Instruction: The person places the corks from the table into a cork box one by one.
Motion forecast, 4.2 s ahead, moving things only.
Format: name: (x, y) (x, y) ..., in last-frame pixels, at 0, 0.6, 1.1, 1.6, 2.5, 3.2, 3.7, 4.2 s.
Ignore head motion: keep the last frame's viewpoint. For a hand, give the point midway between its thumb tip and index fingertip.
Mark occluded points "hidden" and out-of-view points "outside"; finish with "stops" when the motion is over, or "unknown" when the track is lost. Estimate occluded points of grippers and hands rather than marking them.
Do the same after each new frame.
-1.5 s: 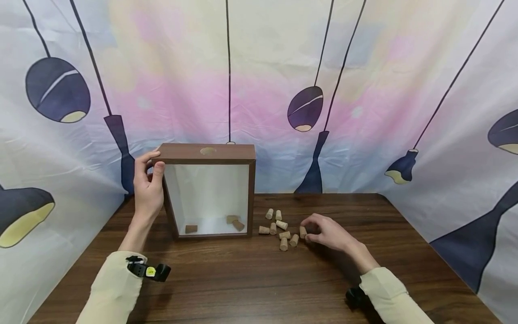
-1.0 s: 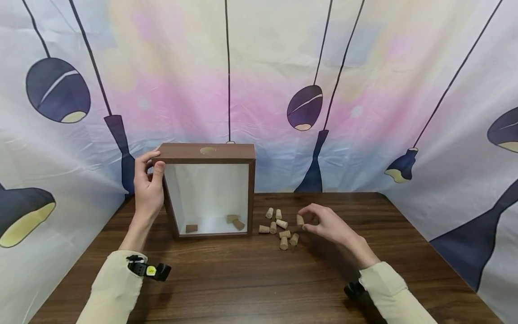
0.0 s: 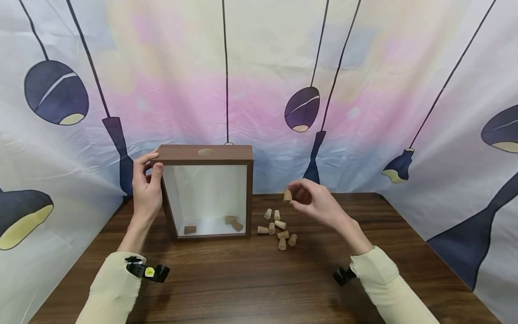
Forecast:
tan cork: (287, 195) (278, 177) (264, 163) (244, 153) (208, 150) (201, 150) (209, 223) (209, 223)
right hand: (283, 197) (274, 179) (260, 165) (239, 154) (203, 150) (200, 147) (222, 147) (245, 150)

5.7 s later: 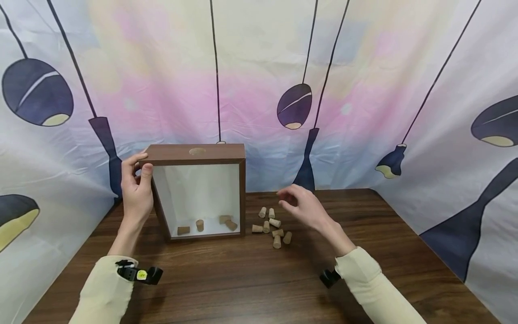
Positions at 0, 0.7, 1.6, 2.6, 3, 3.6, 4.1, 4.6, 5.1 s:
tan cork: (287, 238) (287, 238) (286, 239) (286, 229) (284, 217) (282, 199) (275, 188) (264, 175) (247, 163)
right hand: (272, 199) (277, 218) (278, 238) (280, 229) (279, 218) (277, 200) (271, 187) (259, 175) (242, 164)

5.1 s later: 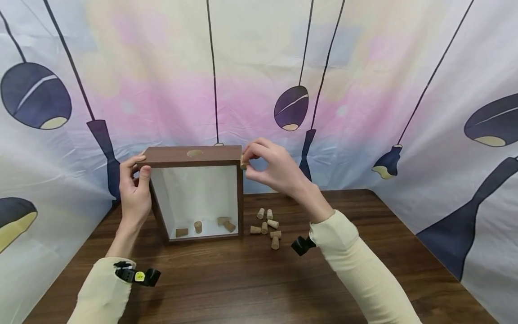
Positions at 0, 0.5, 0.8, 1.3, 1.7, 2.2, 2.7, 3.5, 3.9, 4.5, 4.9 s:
tan cork: (244, 164) (218, 152) (200, 151) (193, 154) (190, 154) (224, 218) stops
right hand: (239, 165) (213, 152) (195, 150) (187, 153) (184, 151) (193, 149) (214, 151) (244, 160) (253, 170) (262, 191) (265, 210)

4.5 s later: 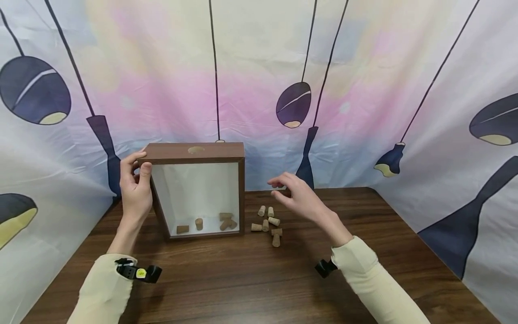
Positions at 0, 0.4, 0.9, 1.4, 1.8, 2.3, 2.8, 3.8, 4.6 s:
tan cork: (276, 241) (276, 241) (276, 241) (275, 241) (275, 242) (277, 242) (276, 240) (259, 257) (260, 235)
right hand: (263, 189) (266, 208) (270, 223) (268, 238) (268, 242) (269, 243) (268, 229) (251, 258) (253, 235)

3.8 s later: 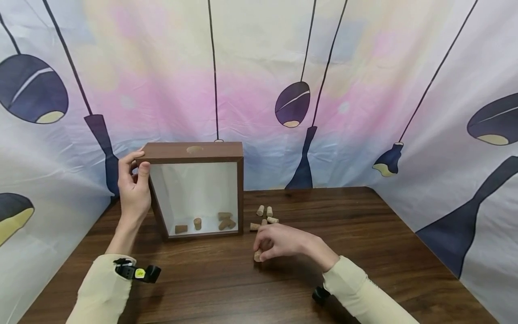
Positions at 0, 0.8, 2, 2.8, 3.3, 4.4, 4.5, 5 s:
tan cork: (258, 257) (259, 234) (231, 164) (194, 148) (189, 151) (208, 222) stops
right hand: (250, 258) (252, 235) (225, 166) (186, 149) (181, 148) (207, 147) (213, 147) (239, 151)

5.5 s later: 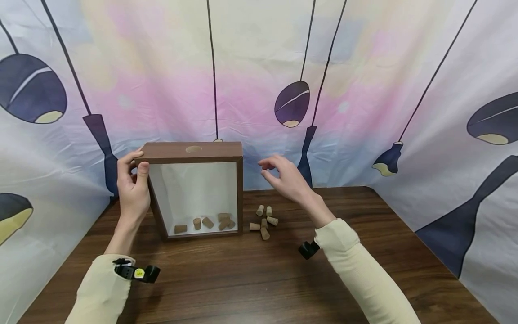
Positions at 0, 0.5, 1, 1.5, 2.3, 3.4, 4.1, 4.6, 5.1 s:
pale cork: (273, 221) (273, 221) (273, 221) (272, 221) (272, 217) (270, 191) (264, 164) (244, 145) (209, 139)
right hand: (253, 168) (260, 188) (263, 205) (265, 216) (267, 219) (265, 193) (260, 167) (242, 148) (208, 143)

